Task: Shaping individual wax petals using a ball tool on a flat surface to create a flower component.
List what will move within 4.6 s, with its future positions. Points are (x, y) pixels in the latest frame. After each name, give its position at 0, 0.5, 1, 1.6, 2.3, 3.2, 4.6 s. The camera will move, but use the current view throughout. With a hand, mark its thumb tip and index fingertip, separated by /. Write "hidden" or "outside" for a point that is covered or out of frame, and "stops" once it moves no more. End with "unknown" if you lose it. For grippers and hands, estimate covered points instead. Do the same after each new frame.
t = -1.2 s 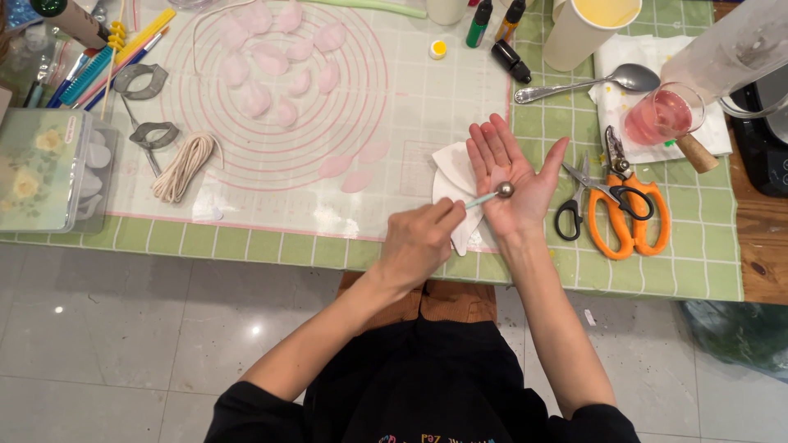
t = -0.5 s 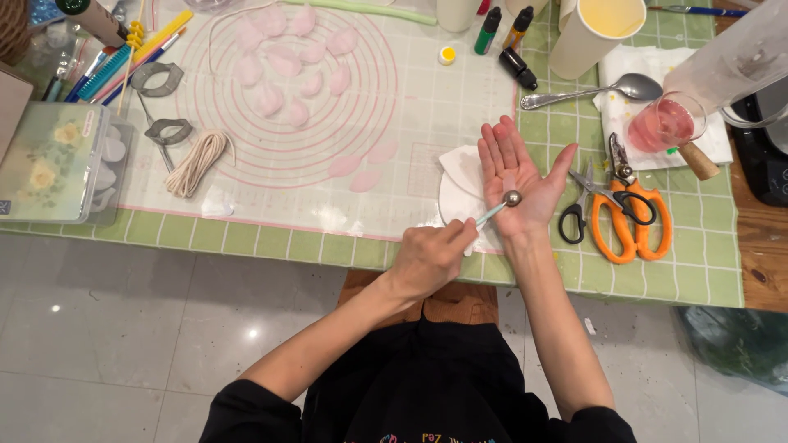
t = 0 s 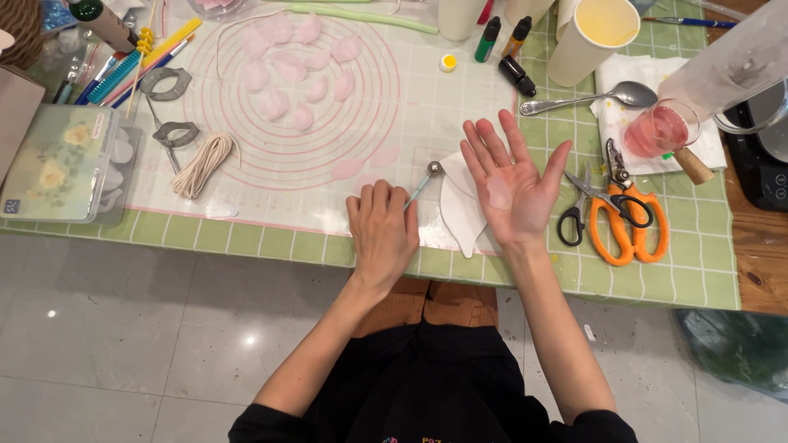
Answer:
light blue ball tool with metal ends: (410, 201) (403, 204) (395, 207) stops
pink wax petal: (499, 193) (460, 187) (453, 187) (458, 181) (456, 189) (451, 179) (238, 117)
left hand: (413, 202)/(406, 201) (458, 176)/(445, 179) (442, 179)/(450, 172) (449, 170)/(454, 172) (449, 181)/(453, 177) (452, 173)/(447, 170) (243, 117)/(232, 120)
right hand: (574, 144)/(500, 112) (519, 153)/(464, 139) (462, 196)/(449, 199) (464, 191)/(450, 195) (462, 195)/(451, 198) (464, 172)/(460, 152) (473, 209)/(482, 158)

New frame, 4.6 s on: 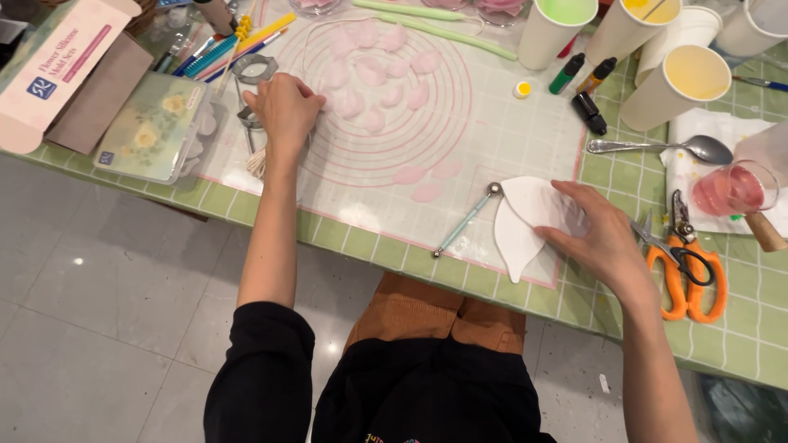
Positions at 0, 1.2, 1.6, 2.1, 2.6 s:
white leaf-shaped silicone mold: (542, 204) (536, 176) (538, 172) (548, 164) (540, 171)
pink wax petal: (410, 175) hidden hidden (421, 155) (420, 153)
left hand: (323, 103)/(313, 105) (407, 159)/(425, 155) (406, 156)/(428, 151) (413, 159)/(422, 157) (423, 159)/(422, 155)
right hand: (538, 234)/(556, 186) (526, 233)/(540, 194) (545, 210)/(547, 190) (558, 195)/(561, 173) (548, 209)/(549, 185)

